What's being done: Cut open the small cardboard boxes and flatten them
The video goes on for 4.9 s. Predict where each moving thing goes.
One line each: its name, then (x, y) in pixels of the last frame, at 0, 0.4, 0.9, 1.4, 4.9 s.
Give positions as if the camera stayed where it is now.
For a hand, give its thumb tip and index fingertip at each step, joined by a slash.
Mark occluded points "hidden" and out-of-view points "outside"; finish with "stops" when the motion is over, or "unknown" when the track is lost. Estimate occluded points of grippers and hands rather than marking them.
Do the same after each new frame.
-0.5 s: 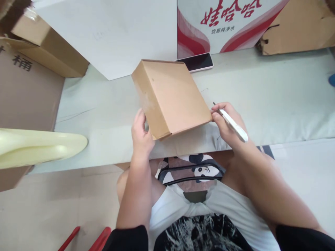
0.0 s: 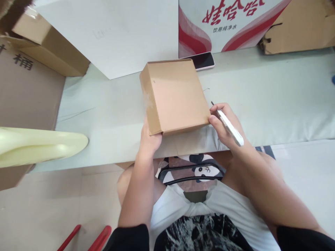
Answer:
left hand: (163, 122)/(158, 108) (164, 124)/(162, 113) (164, 124)/(163, 112) (167, 125)/(163, 116) unknown

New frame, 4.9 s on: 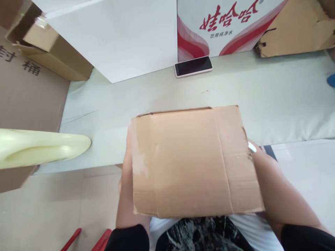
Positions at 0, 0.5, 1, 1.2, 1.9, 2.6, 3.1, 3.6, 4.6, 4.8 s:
small brown cardboard box: hidden (181, 139) (177, 135) (181, 139) (157, 105) outside outside (275, 37) stops
white utility knife: hidden (257, 120) (247, 118) (245, 118) (241, 119) outside outside outside hidden hidden

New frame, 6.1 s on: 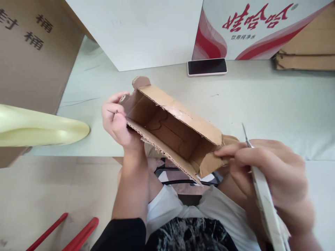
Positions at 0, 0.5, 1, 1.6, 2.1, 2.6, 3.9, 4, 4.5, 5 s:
white utility knife: (263, 195) (251, 178) (230, 172) (262, 181) (224, 162) (231, 168) (240, 143) (232, 138) (229, 136) (221, 148)
oblong taped cardboard box: (174, 131) (176, 133) (172, 131) (174, 127) (175, 133) (176, 132) (178, 131) (177, 131) (169, 129) (163, 128)
left hand: (122, 113)/(127, 119) (114, 119)/(120, 127) (118, 118)/(127, 124) (121, 115)/(129, 119) (131, 114)/(126, 98) (144, 111)/(146, 104) (135, 113)/(146, 104) (132, 113)/(142, 104) (123, 112)/(132, 103) (118, 110)/(123, 102)
right hand: (231, 158)/(234, 176) (218, 150)/(231, 158) (200, 159)/(214, 156) (225, 143)/(244, 143) (198, 148)/(222, 141) (201, 154)/(211, 148) (217, 124)/(222, 122) (209, 122)/(213, 124) (202, 125)/(205, 129) (201, 136)/(209, 131)

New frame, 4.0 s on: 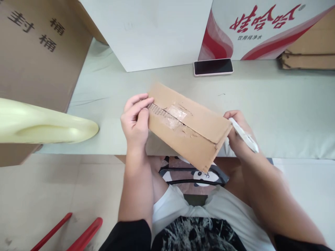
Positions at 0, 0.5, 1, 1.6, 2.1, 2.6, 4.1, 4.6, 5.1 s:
white utility knife: (243, 135) (240, 132) (232, 144) (236, 147) (247, 144) (249, 137) (273, 182) (253, 165) (242, 173)
oblong taped cardboard box: (187, 128) (179, 126) (173, 124) (187, 121) (204, 101) (202, 124) (189, 144) (199, 150) (198, 150)
left hand: (143, 109)/(154, 100) (134, 108)/(143, 99) (129, 107)/(134, 99) unknown
right hand: (219, 119)/(223, 120) (212, 122)/(214, 126) (212, 132)/(220, 127) (214, 134)/(222, 129) (224, 126)/(228, 125) (227, 122)/(240, 119) (225, 142)/(237, 151) (204, 140)/(201, 140) (199, 147)/(194, 148)

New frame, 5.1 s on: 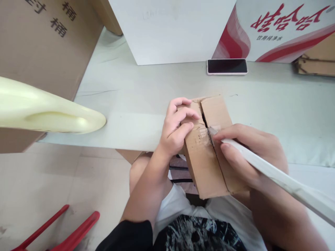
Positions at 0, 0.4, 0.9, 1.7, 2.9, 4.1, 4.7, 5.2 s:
white utility knife: (272, 173) (274, 176) (275, 170) (289, 178) (276, 177) (279, 179) (281, 176) (288, 178)
oblong taped cardboard box: (215, 148) (214, 148) (215, 148) (212, 144) (210, 145) (212, 145) (210, 144) (208, 143)
left hand: (188, 124)/(196, 122) (189, 123)/(196, 122) (189, 123)/(196, 122) (200, 124)/(190, 98) (195, 122)/(188, 103) (196, 120)/(187, 103) (194, 118)/(186, 103) (192, 119)/(181, 103)
right hand: (220, 144)/(214, 145) (219, 143)/(217, 140) (219, 141)/(217, 137) (227, 144)/(222, 136) (224, 149)/(221, 147) (230, 156)/(229, 160) (230, 157)/(231, 163) (234, 163)/(228, 154)

